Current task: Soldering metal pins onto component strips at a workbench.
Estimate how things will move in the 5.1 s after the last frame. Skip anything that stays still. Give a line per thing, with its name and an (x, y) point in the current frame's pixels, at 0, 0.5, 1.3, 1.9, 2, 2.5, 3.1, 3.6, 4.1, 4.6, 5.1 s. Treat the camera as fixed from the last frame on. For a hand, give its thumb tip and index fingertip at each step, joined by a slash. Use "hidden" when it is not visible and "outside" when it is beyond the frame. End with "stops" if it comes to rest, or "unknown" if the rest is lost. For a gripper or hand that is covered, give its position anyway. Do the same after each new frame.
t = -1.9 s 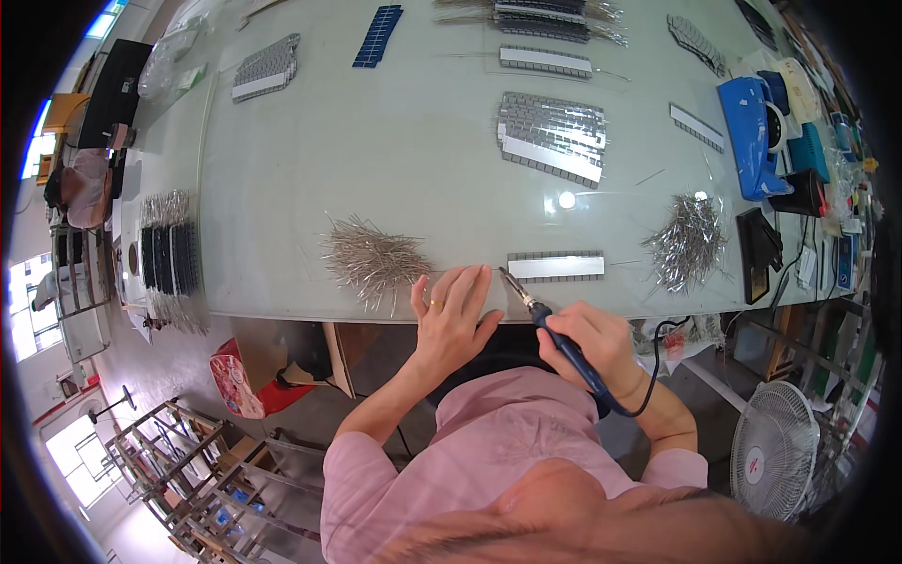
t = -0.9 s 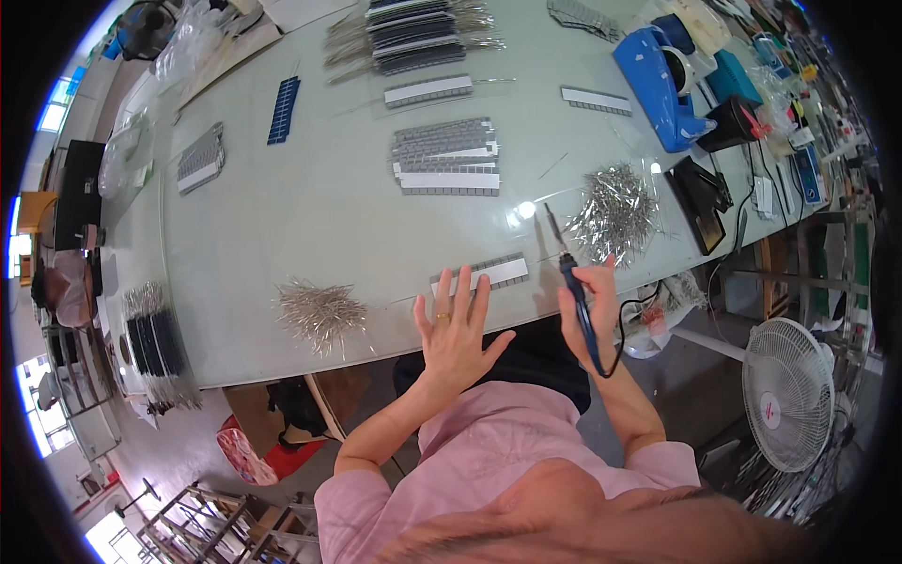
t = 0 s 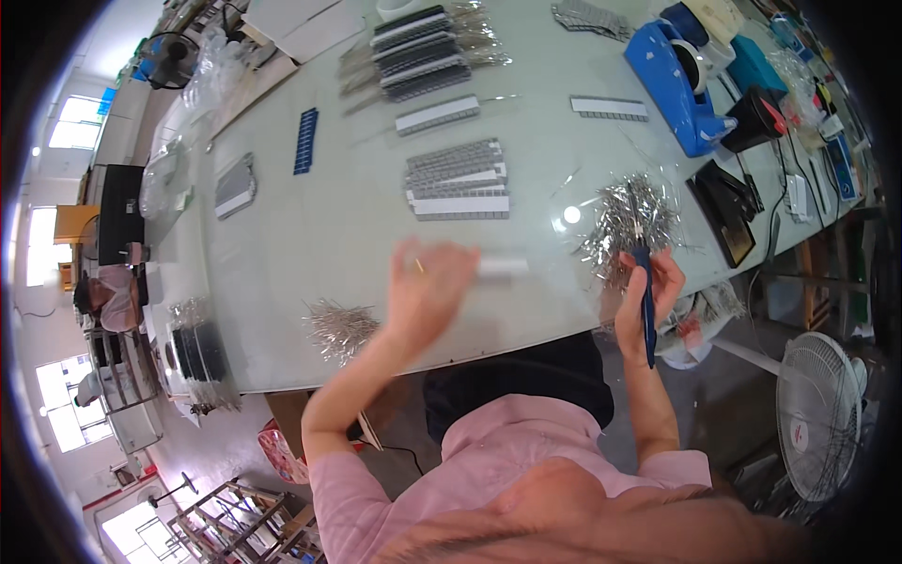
blue soldering iron: (644, 275) (631, 270) (570, 308) (603, 338) (605, 353) (606, 345) (600, 339) (602, 340) (594, 341) (578, 349) (585, 343)
gray and white component strip: (479, 266) (430, 112) stops
gray and white component strip: (461, 206) (461, 206) (476, 311) (484, 302) (484, 302) (493, 301) stops
left hand: (455, 276)/(472, 251) (421, 132)/(430, 107) (482, 360)/(482, 316) (495, 352)/(493, 309) (497, 350)/(496, 309) (509, 348)/(506, 306) (506, 347)/(505, 306) unknown
right hand: (637, 270)/(654, 256) (623, 272)/(642, 260) (562, 314)/(576, 299) (596, 338)/(609, 328) (598, 353)/(610, 347) (602, 343)/(613, 335) (598, 336)/(604, 332) (596, 337)/(606, 330) (592, 337)/(600, 334) (573, 347)/(585, 339) (578, 344)/(590, 335)

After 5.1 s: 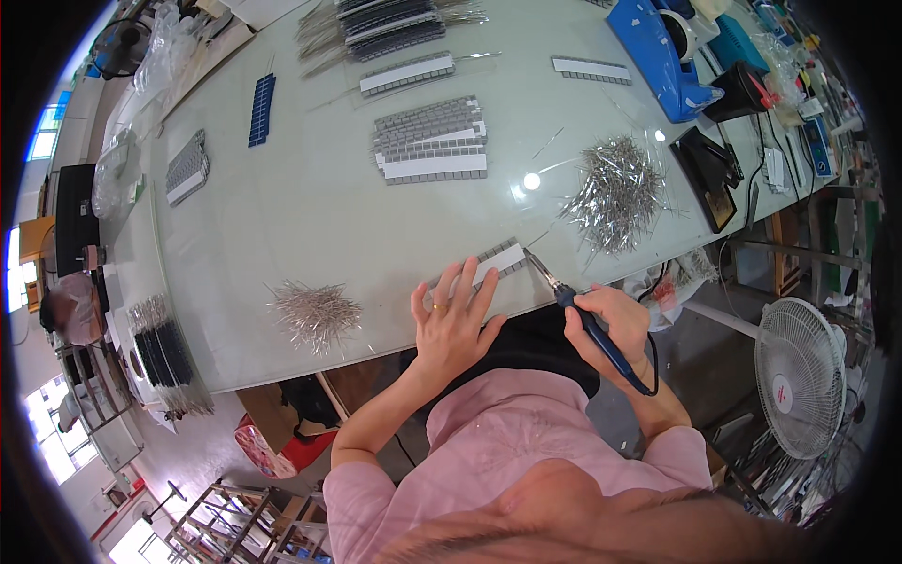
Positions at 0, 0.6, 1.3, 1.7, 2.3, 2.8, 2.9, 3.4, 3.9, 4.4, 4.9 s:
blue soldering iron: (578, 310) (595, 292) (553, 312) (520, 328) (503, 335) (498, 337) (509, 325) (589, 289) (633, 240) (604, 230) (609, 235)
gray and white component strip: (479, 269) (479, 272) (479, 272) (479, 272) (479, 272) (479, 272) (479, 272) (480, 271) (443, 219) (402, 69) (406, 73)
gray and white component strip: (435, 166) (435, 166) (435, 166) (435, 166) (435, 166) (435, 166) (435, 166) (435, 166) (435, 166) (435, 166) (443, 225)
left hand: (497, 314)/(493, 273) (375, 365)/(361, 349) (431, 337)/(413, 309) (441, 335)/(422, 306) unknown
right hand: (570, 311)/(584, 302) (597, 293)/(601, 285) (550, 317)/(557, 303) (517, 330)/(521, 319) (497, 335)/(498, 324) (495, 339)/(496, 330) (504, 329)/(508, 318) (585, 296)/(599, 280) (629, 231)/(638, 222) (598, 234)/(609, 226) (605, 231)/(615, 222)

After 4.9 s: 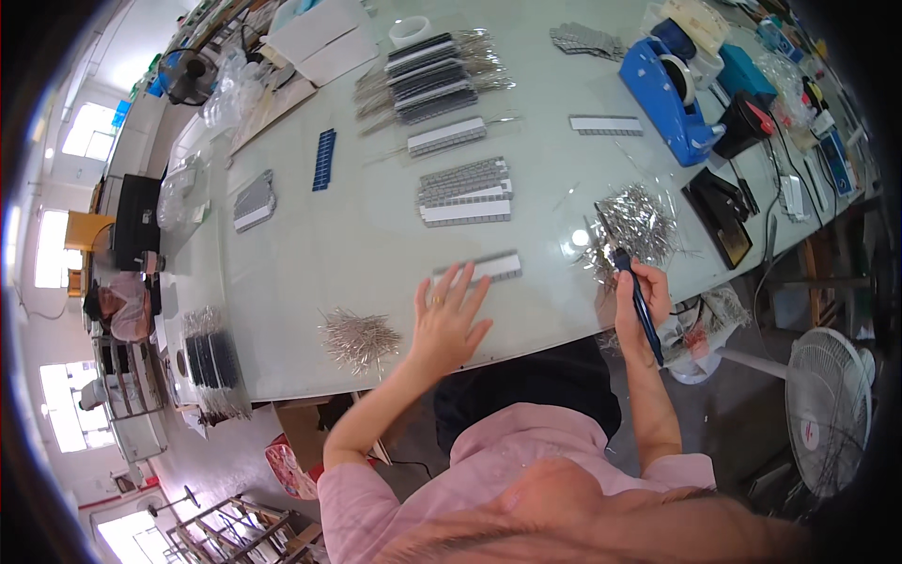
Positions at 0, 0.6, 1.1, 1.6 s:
blue soldering iron: (627, 279) (642, 284) (618, 315) (605, 338)
gray and white component strip: (476, 269) (478, 299) (483, 297) (495, 304)
left hand: (485, 322)/(486, 279) (589, 304)/(584, 264) (499, 340)/(500, 302) (508, 346)/(515, 311)
right hand: (623, 276)/(633, 267) (639, 285)/(647, 276) (617, 314)/(628, 304) (602, 342)/(610, 333)

